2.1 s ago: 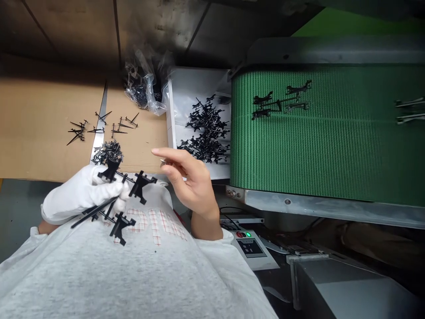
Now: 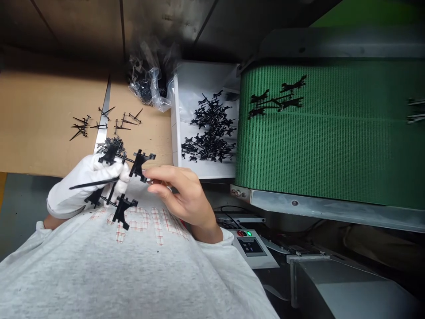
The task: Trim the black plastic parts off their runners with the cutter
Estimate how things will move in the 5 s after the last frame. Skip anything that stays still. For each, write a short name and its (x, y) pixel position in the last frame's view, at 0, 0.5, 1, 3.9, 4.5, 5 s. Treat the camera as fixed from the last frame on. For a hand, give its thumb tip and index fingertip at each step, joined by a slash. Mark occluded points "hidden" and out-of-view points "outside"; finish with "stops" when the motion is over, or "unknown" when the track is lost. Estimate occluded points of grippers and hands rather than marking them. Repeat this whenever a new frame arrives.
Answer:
metal utility knife: (154, 182) (155, 181) (162, 172) (154, 191) (148, 190) (148, 192)
black plastic runner: (116, 181) (117, 181) (118, 183) (116, 155) stops
right hand: (146, 190)/(136, 179) (147, 189)/(140, 178) (154, 180)/(144, 173) (142, 200)/(131, 188) (138, 200)/(129, 189) (139, 201)/(129, 192)

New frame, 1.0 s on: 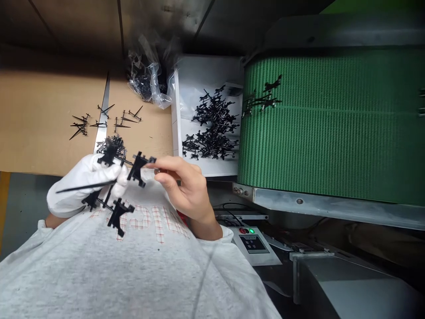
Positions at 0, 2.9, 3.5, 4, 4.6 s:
metal utility knife: (161, 172) (152, 191) (147, 190) (147, 192) (150, 181)
black plastic runner: (116, 183) (114, 154) stops
left hand: (118, 162)/(113, 180) (121, 138)/(120, 149) stops
right hand: (152, 180)/(143, 172) (140, 201)/(129, 188) (137, 200)/(127, 189) (137, 202)/(128, 192) (142, 187)/(132, 183)

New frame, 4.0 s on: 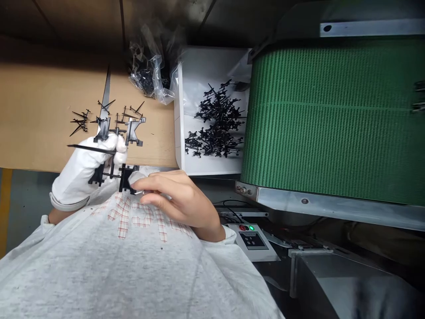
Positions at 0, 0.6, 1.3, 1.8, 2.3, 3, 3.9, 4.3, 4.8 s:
metal utility knife: (149, 192) (152, 181) (161, 166) (164, 160) (156, 145) (158, 147) (144, 152) (136, 144) (120, 127)
black plastic runner: (114, 153) (113, 153) (120, 146) (137, 162) (137, 152) (129, 145) (134, 148) (132, 123) (117, 117)
bunch of black plastic parts: hidden hidden hidden hidden hidden hidden hidden (102, 147) (102, 138)
left hand: (125, 137)/(122, 148) (122, 136)/(119, 148) (129, 134)/(126, 145) (145, 149)/(135, 163) (139, 141)/(137, 153) (126, 133)/(126, 143) (127, 132)/(128, 136) (96, 125)/(98, 134) (99, 131)/(104, 140)
right hand: (139, 203)/(129, 192) (144, 188)/(134, 183) (150, 144)/(154, 155) (159, 136)/(157, 147) (142, 137)/(149, 144) (152, 146)/(153, 142) (135, 149)/(133, 154) (129, 122)/(130, 129) (115, 132)/(104, 114)

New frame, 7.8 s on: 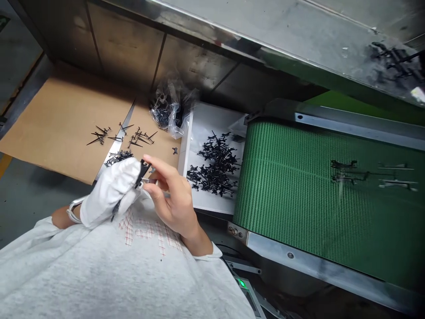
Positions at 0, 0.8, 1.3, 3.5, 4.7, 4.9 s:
metal utility knife: (151, 181) (154, 180) (145, 195) (166, 177) (159, 183) (159, 184)
bunch of black plastic parts: (140, 174) (142, 176) (135, 169) hidden (151, 176) (152, 177)
left hand: (140, 164)/(135, 181) (146, 165)/(134, 186) (140, 149)/(130, 165) unknown
right hand: (143, 187)/(138, 157) (146, 183)/(142, 156) (137, 204)/(136, 175) (160, 189)/(153, 148) (153, 186)/(145, 163) (153, 187)/(146, 165)

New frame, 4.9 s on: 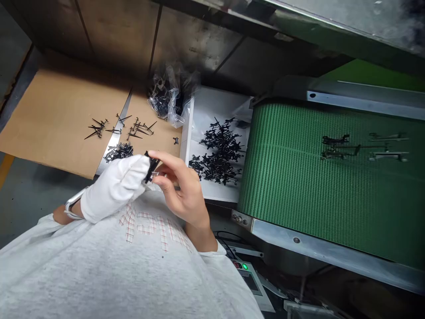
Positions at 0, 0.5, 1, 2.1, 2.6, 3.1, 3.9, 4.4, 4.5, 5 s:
metal utility knife: (159, 175) (159, 176) (158, 172) (182, 175) (178, 176) (181, 174) (156, 190) stops
bunch of black plastic parts: (151, 167) (152, 169) (149, 166) (149, 166) (148, 169) (150, 168) (143, 175) (143, 166) (142, 165) (141, 159)
left hand: (148, 161)/(147, 180) (152, 161)/(148, 181) (148, 161)/(153, 176) (149, 159)/(139, 179) (148, 153)/(133, 183) (148, 153)/(145, 190) (142, 171)/(153, 170) (143, 154)/(144, 162) (141, 152)/(142, 160) (135, 145)/(135, 152)
right hand: (153, 179)/(144, 155) (153, 181)/(147, 157) (149, 177)/(144, 154) (159, 164)/(153, 160) (153, 170)/(152, 159) (158, 162)/(153, 160) (146, 168)/(148, 168) (147, 163)/(149, 168) (147, 161)/(148, 166) (150, 159)/(145, 165)

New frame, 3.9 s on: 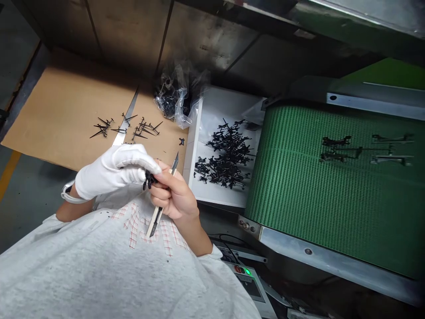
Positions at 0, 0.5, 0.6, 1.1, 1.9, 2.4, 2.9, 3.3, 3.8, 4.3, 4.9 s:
metal utility knife: (163, 195) (161, 196) (161, 195) (161, 194) (173, 170) (163, 163) (162, 161) (167, 170) (163, 184) (157, 182) (155, 184)
bunch of black plastic parts: (149, 179) (150, 170) (149, 168) (148, 162) (120, 150) hidden hidden hidden hidden hidden hidden
small black plastic part: hidden hidden hidden hidden (158, 162) (158, 163) (152, 159) (149, 163) (152, 179) (150, 186) (147, 188)
left hand: (150, 176)/(161, 175) (151, 158)/(151, 165) (149, 156)/(149, 163) (142, 148)/(142, 154) (125, 142)/(123, 146) (126, 154)/(125, 155) (150, 154)/(146, 165) (150, 150)/(144, 165) (162, 160)/(152, 179) (162, 162)/(153, 186) (163, 169)/(146, 190)
right hand: (154, 172)/(154, 171) (154, 167)/(156, 171) (155, 165)/(154, 169) (158, 164)/(152, 169) (169, 143)/(165, 145) (156, 161)/(159, 159) (150, 165)/(152, 156) (145, 171)/(149, 155) (156, 191)/(149, 159) (147, 191)/(141, 170) (150, 194)/(138, 172)

